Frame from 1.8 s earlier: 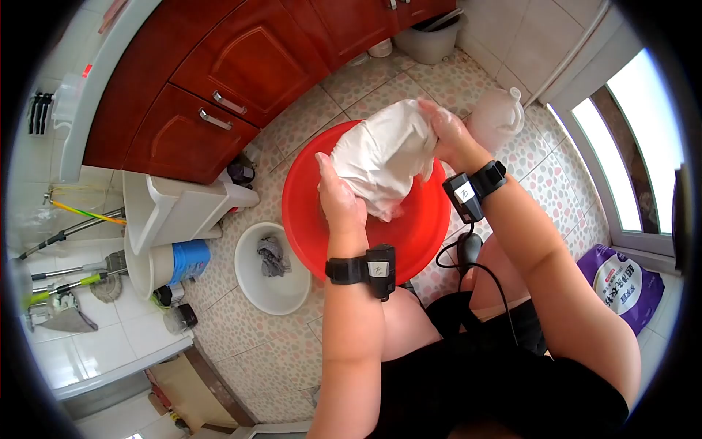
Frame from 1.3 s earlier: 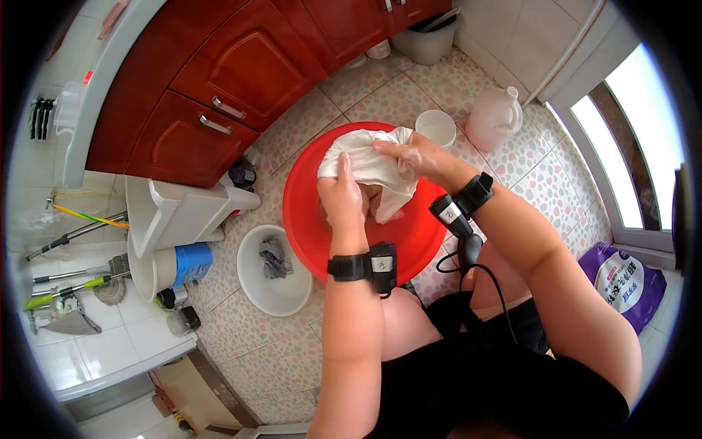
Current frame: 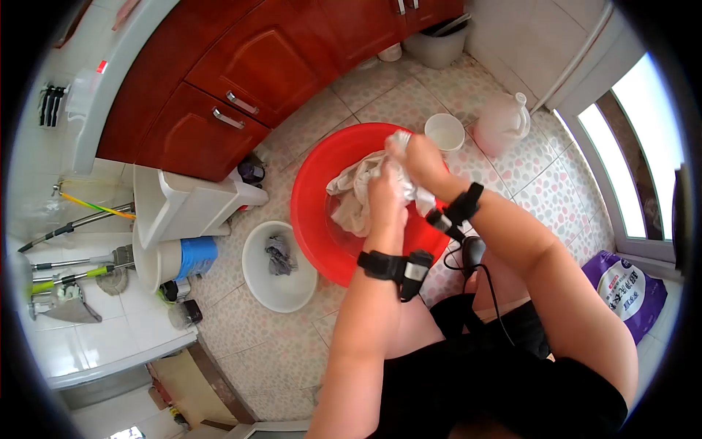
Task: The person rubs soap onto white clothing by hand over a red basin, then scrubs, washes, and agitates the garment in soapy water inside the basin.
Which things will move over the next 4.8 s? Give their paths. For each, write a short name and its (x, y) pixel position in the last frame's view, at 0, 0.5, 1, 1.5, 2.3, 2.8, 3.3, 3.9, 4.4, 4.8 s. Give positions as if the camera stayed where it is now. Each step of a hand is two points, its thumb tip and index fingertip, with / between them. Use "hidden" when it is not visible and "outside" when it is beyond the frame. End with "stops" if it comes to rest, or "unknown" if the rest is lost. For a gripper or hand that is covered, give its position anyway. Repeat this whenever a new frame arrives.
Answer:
white garment: (364, 187) (371, 179) (367, 183) (364, 182) (366, 179) (375, 177) (380, 161) (372, 163) (383, 167) (375, 192)
left hand: (387, 152)/(399, 154) (364, 153)/(377, 154) (376, 155)/(388, 155) (365, 156)/(384, 156) (369, 155)/(382, 157) (365, 146)/(383, 148) (319, 150)/(357, 135) (285, 163)/(330, 137) (326, 154)/(340, 151) (314, 169)/(331, 156)
right hand: (385, 139)/(401, 156) (367, 172)/(381, 174) (386, 142)/(404, 160) (378, 163)/(395, 171) (375, 162)/(387, 169) (386, 132)/(399, 153) (414, 102)/(399, 108) (424, 106)/(412, 108) (411, 126)/(409, 139) (393, 256)/(400, 248)

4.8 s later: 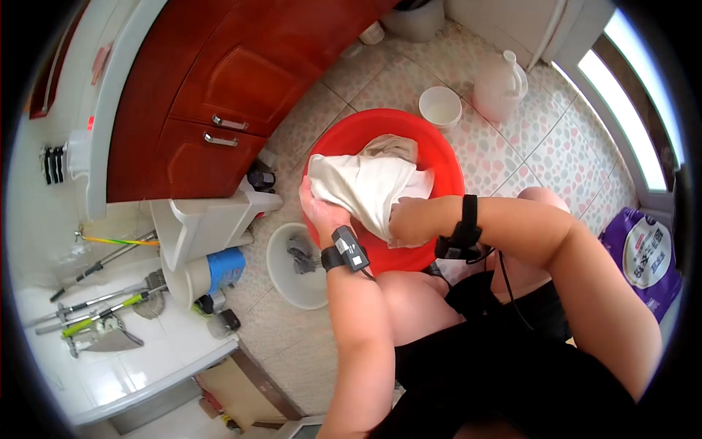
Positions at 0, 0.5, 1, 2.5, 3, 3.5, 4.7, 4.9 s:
white garment: (369, 184) (362, 189) (362, 185) (352, 161) (372, 160) (373, 160) (377, 159) (368, 160)
left hand: (305, 173)/(321, 157) (295, 182)/(312, 164) (297, 178)/(313, 160) (288, 176)/(298, 155) (334, 154)/(352, 147) (333, 156)/(344, 146) (357, 153)/(382, 141) (318, 159)/(341, 139)
right hand: (397, 245)/(405, 236) (392, 258)/(401, 246) (362, 220)/(362, 228) (382, 101)/(365, 100) (381, 132)/(370, 130) (382, 108)/(372, 123) (364, 147)/(358, 148) (380, 123)/(362, 152)

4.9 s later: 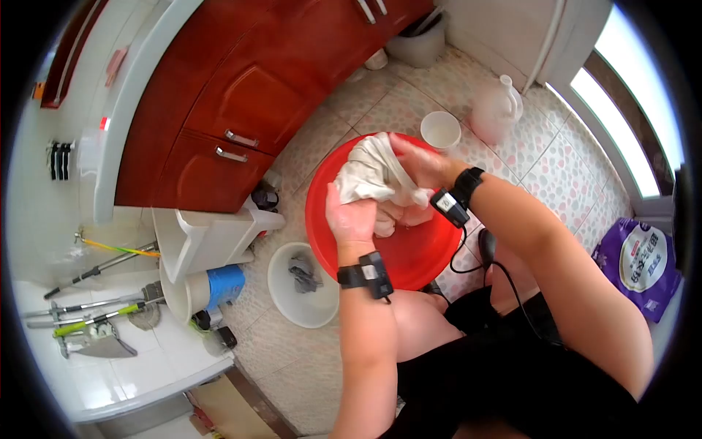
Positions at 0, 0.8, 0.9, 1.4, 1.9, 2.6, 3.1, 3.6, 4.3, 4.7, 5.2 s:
white garment: (376, 179) (360, 184) (370, 184) (360, 189) (374, 184) (368, 186) (377, 182) (372, 192) (364, 190) (376, 187) (365, 192)
left hand: (330, 177)/(351, 158) (355, 171)/(370, 166) (349, 172)/(366, 170) (363, 167)/(375, 165) (355, 174)/(376, 171) (374, 169)/(376, 166) (354, 177)/(374, 174) (371, 164)/(380, 158) (364, 173)/(376, 172) (357, 176)/(369, 176) (364, 175)/(376, 168)
right hand: (388, 144)/(370, 171) (366, 181)/(378, 182) (362, 193)/(376, 197) (372, 163)/(382, 176) (361, 191)/(371, 188) (374, 170)/(390, 178) (371, 189)/(384, 196) (377, 156)/(390, 166) (376, 176)/(387, 189) (370, 200)/(382, 197) (380, 169)/(391, 178)

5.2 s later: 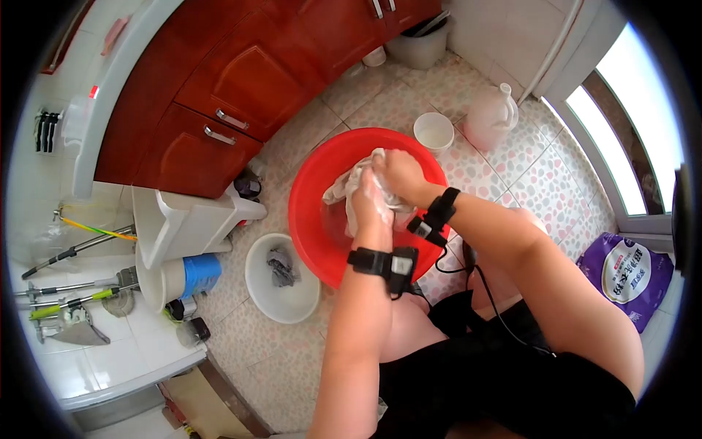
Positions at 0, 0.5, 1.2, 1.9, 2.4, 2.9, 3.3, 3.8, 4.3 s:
white garment: (356, 184) (365, 184) (358, 179) (358, 193) (380, 175) (360, 185) (381, 174) (369, 183) (384, 172)
left hand: (356, 167)/(369, 161) (303, 169)/(325, 160) (324, 167)/(346, 154) (363, 158)/(367, 160) (344, 171)/(366, 170) (354, 162)/(367, 159) (334, 169)/(355, 168) (355, 164)/(364, 159) (350, 173)/(363, 169)
right hand: (375, 162)/(384, 173) (373, 154)/(384, 168) (367, 164)/(359, 153) (372, 158)/(381, 162) (359, 192)/(367, 188) (368, 164)/(379, 172) (363, 194)/(374, 195) (367, 165)/(375, 173) (358, 193)/(365, 192)

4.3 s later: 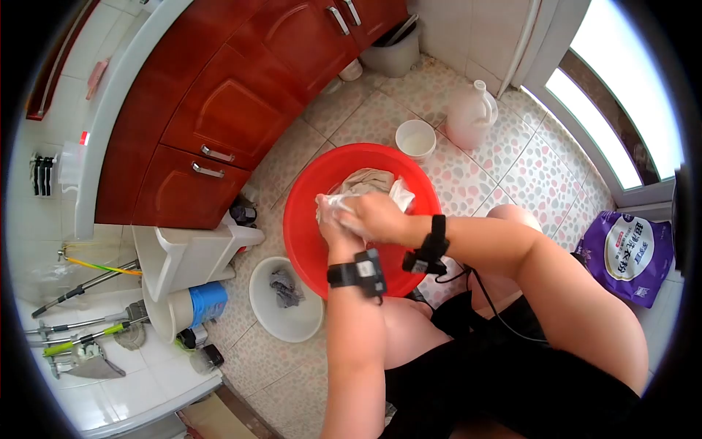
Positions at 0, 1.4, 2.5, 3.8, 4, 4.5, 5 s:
white garment: (365, 189) (351, 182) (365, 177) (362, 229) (366, 233) (367, 233) (361, 222)
left hand: (334, 193)/(347, 187) (278, 196)/(300, 181) (365, 191)/(371, 181) (324, 271)/(325, 275) (348, 285)/(346, 291) (359, 279)/(354, 280) (344, 232)/(332, 220)
right hand: (341, 213)/(349, 210) (384, 107)/(380, 123) (369, 110)/(352, 117) (415, 255)/(409, 254) (427, 259)/(420, 257) (411, 248)/(416, 245) (397, 240)/(389, 236)

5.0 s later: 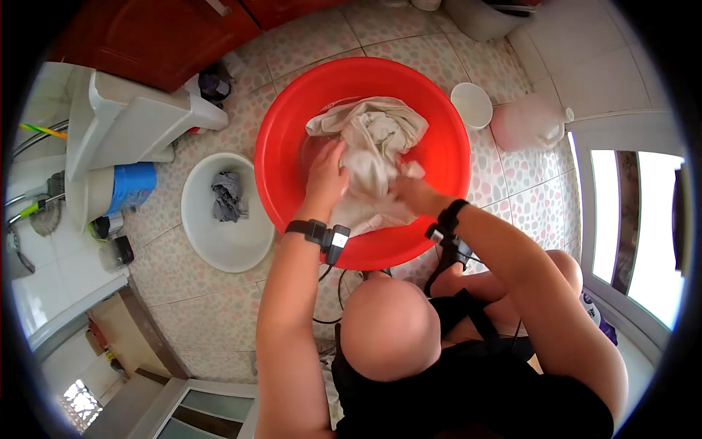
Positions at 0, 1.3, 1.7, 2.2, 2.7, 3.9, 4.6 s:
white garment: (370, 159) (364, 175) (357, 172) (338, 165) (359, 161) (367, 163) (361, 147)
left hand: (348, 161)/(339, 140) (308, 176)/(318, 180) (297, 162)/(304, 158) (233, 157)/(245, 132) (288, 147)/(284, 141) (356, 189)/(324, 163) (365, 155)/(362, 123)
right hand: (397, 199)/(390, 189) (410, 156)/(408, 146) (409, 182)/(407, 173) (410, 167)/(407, 150) (406, 167)/(407, 153) (437, 111)/(421, 121) (493, 69)/(457, 75)

